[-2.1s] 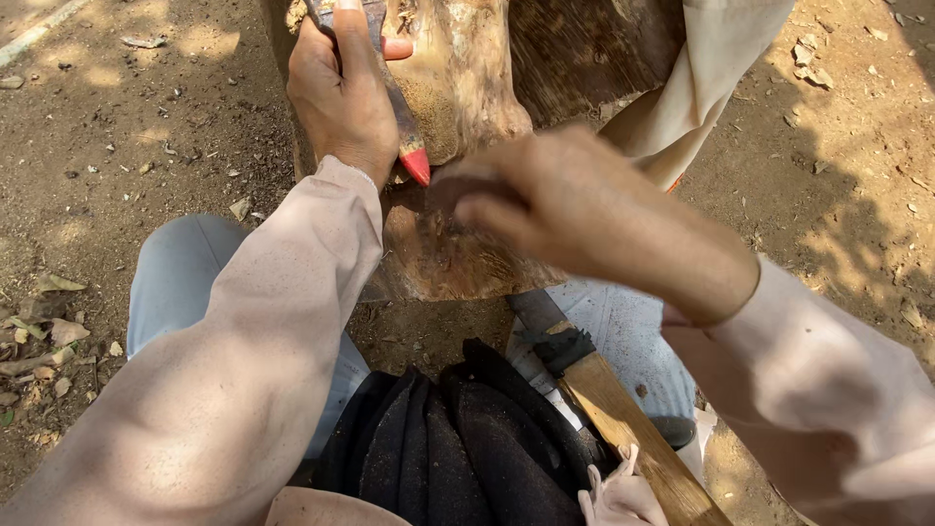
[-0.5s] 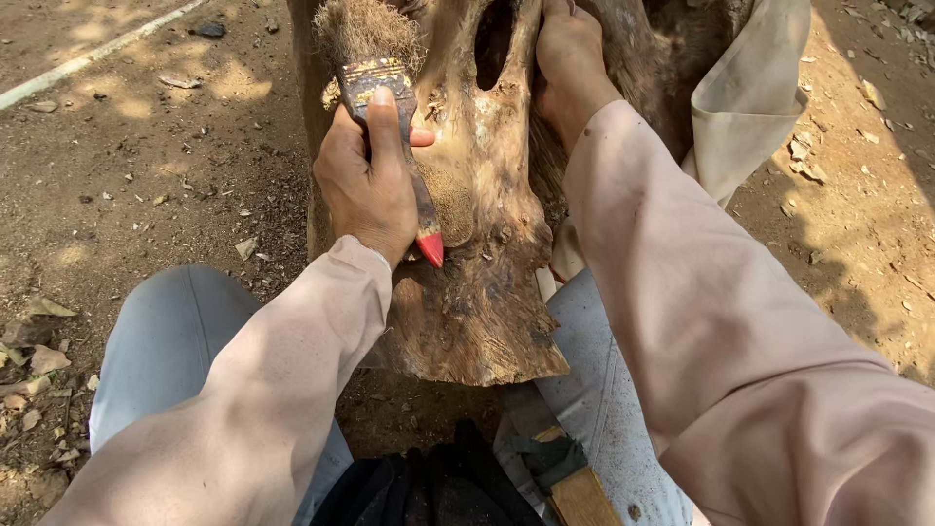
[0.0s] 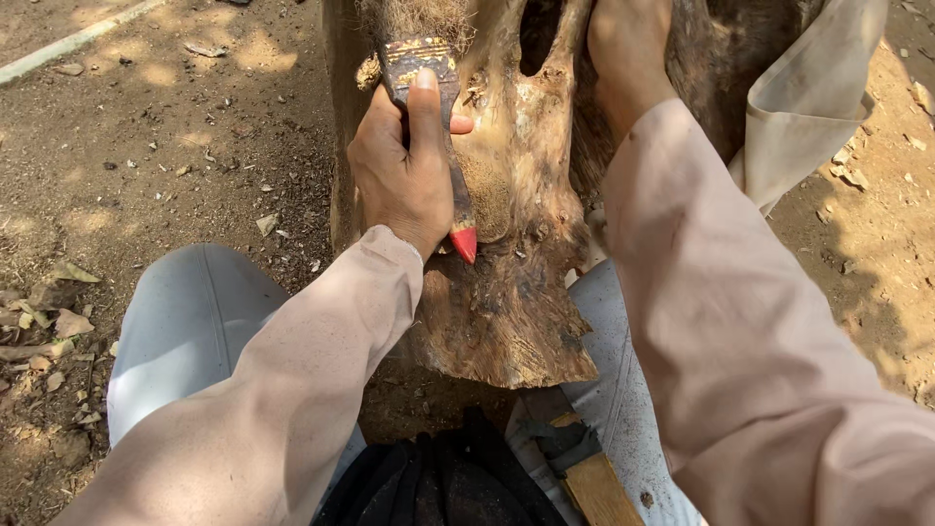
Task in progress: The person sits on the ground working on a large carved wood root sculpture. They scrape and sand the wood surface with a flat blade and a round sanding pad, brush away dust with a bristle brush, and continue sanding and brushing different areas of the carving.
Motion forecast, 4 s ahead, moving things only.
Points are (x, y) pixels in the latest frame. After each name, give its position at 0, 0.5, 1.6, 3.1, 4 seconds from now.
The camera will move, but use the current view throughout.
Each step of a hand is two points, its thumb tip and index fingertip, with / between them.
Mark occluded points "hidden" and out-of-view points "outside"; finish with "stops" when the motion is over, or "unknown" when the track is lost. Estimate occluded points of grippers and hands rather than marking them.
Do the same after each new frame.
round maroon sanding disc: hidden hidden (601, 30) (524, 35) outside

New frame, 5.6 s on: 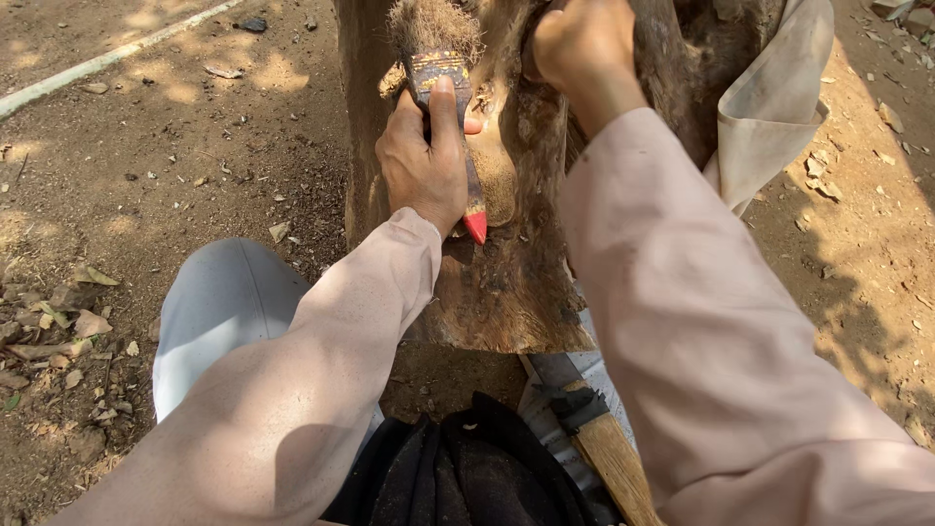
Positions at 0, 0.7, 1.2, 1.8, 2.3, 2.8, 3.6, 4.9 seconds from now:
bristle brush with red-tipped handle: (447, 105) (442, 109) (426, 109) (386, 113) (367, 114) (376, 117) (404, 121) (407, 113)
round maroon sanding disc: hidden (504, 83) (529, 26) (492, 118) (485, 123) (507, 143) (543, 173) (648, 520)
left hand: (441, 82)/(456, 106) (440, 84)/(456, 103) (414, 68)/(439, 92) (361, 78)/(395, 80) (342, 82)/(377, 107) (350, 82)/(383, 95) (376, 81)/(396, 86) (393, 81)/(423, 106)

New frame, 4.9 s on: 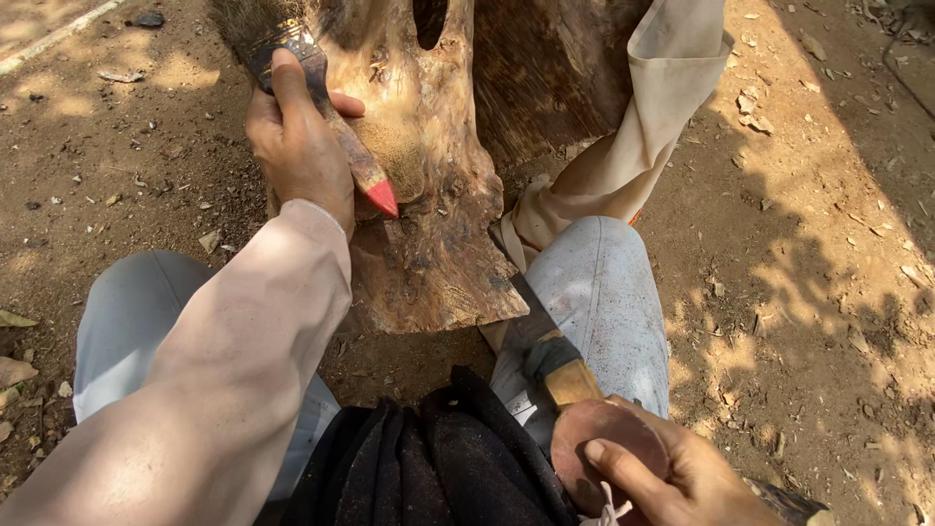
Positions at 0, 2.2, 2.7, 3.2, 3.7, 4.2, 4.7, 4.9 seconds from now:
bristle brush with red-tipped handle: (304, 88) (363, 271) (367, 401) (385, 408) hidden hidden hidden hidden
round maroon sanding disc: (608, 456) (479, 257) (541, 356) (617, 446) hidden hidden hidden hidden
flat blade with long wooden handle: (576, 389) (495, 345) (674, 448) outside (917, 241) (849, 10) outside outside
left hand: (278, 53)/(322, 79) (311, 234)/(325, 269) (436, 373)/(413, 385) (487, 422)/(463, 429) unknown
right hand: (605, 450)/(595, 417) (478, 242)/(461, 245) (517, 350)/(502, 340) (839, 441)/(740, 243) (838, 259)/(804, 181) (807, 80)/(855, 54) outside outside

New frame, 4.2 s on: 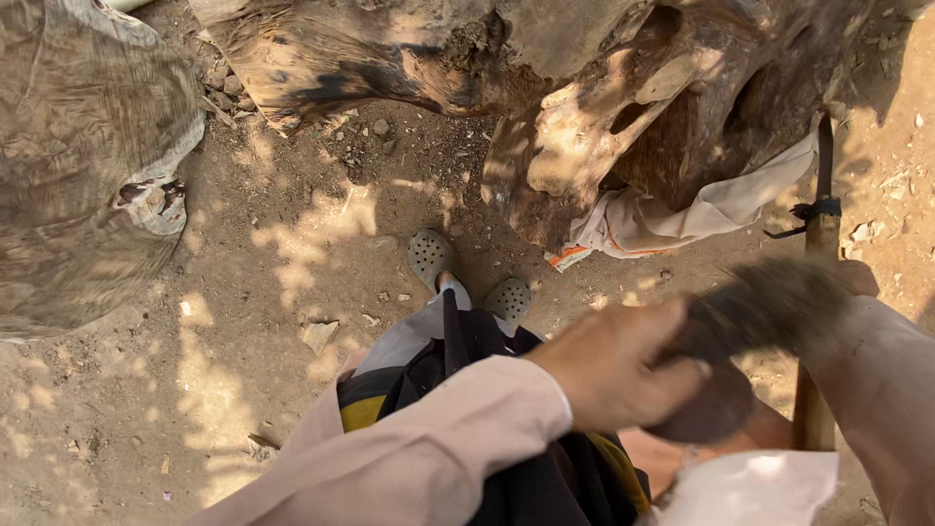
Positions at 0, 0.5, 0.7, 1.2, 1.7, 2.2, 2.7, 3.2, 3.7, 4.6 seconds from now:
bristle brush with red-tipped handle: (716, 324) (609, 416) (608, 316) (417, 102) (449, 65) (461, 49) (466, 100) outside (475, 25) outside
round maroon sanding disc: (701, 400) (583, 488) (613, 401) (489, 136) (529, 82) (539, 65) (509, 25) (419, 99) (243, 166) (134, 75)
flat blade with long wooden handle: (821, 270) outside outside (716, 6) outside outside outside stops
left hand: (688, 375)/(667, 343) (596, 442)/(585, 416) (608, 352)/(609, 334) (449, 112)/(456, 104) (484, 81)/(480, 60) (499, 77)/(489, 34) (455, 69)/(479, 60) (326, 25)/(412, 105) (226, 145)/(196, 97) (92, 46)/(113, 53)
right hand: (775, 281)/(816, 288) (927, 200)/outside outside outside outside outside (465, 135)/(461, 75) outside outside/(490, 17) outside/(350, 20)

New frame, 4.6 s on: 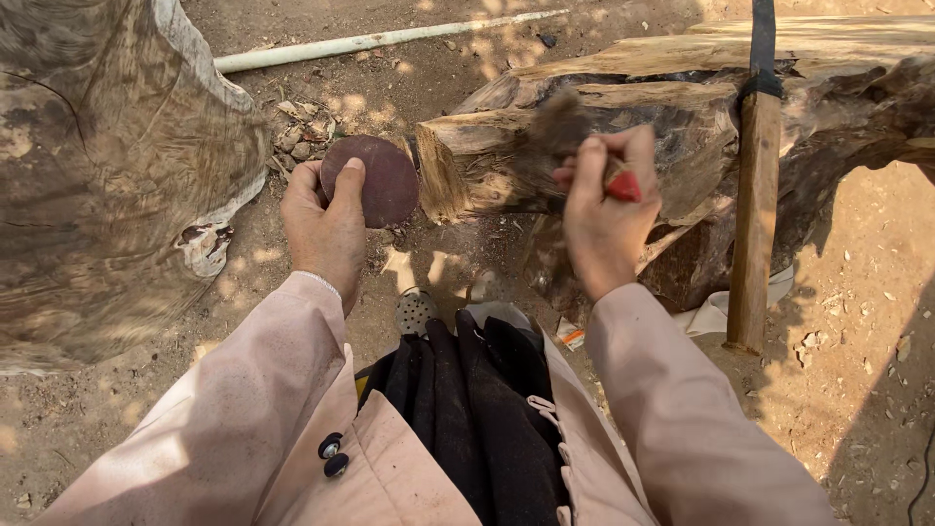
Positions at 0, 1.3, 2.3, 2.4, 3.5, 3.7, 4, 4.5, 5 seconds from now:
bristle brush with red-tipped handle: (581, 153) (482, 136) (452, 105) stops
round maroon sanding disc: (370, 181) (694, 104) (650, 108) (584, 164) (684, 134) (616, 166) (677, 133) (641, 178) (675, 146)
left hand: (355, 161)/(356, 164) (499, 152)/(499, 88) (472, 110)/(459, 126) (468, 113)/(456, 128) (470, 125)/(453, 131) stops
right hand: (557, 166)/(559, 180) (676, 117)/(690, 118) (643, 129)/(631, 136) (609, 159)/(597, 159) (659, 154)/(660, 162) (646, 157)/(649, 163) (682, 135)/(694, 143) (664, 163)/(671, 173) (679, 149)/(683, 159)

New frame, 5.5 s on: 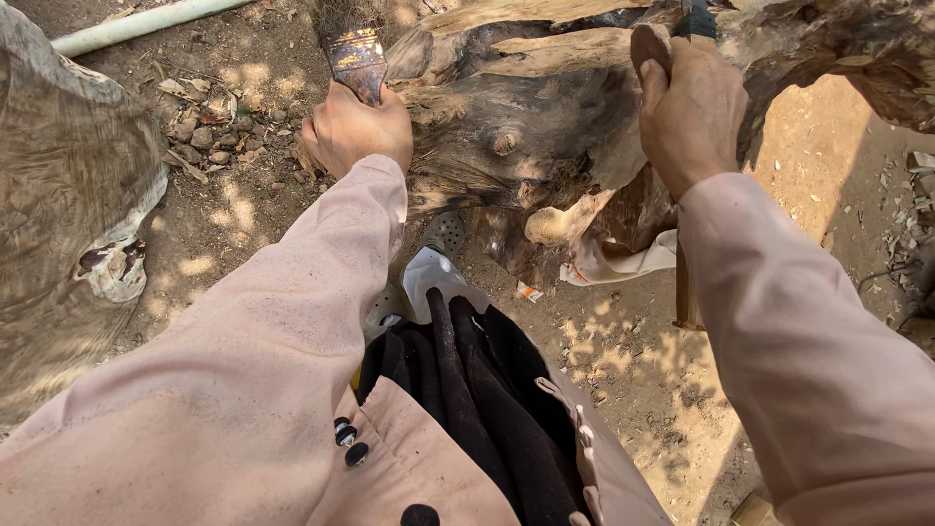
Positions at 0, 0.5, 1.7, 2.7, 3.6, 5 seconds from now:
bristle brush with red-tipped handle: (361, 79) (363, 78) (353, 64) (326, 80) (329, 92) (357, 94)
round maroon sanding disc: (650, 53) (519, 155) (562, 110) (581, 36) (587, 46) (446, 77)
left hand: (383, 91)/(360, 98) (384, 87)/(359, 91) (375, 80)/(352, 90) (352, 98)/(335, 105) (355, 105)/(340, 117) (381, 106)/(365, 119)
right hand: (601, 99)/(606, 106) (556, 149)/(563, 148) (551, 134)/(552, 137) (557, 61)/(565, 71) (547, 78)/(554, 87) (444, 82)/(450, 76)

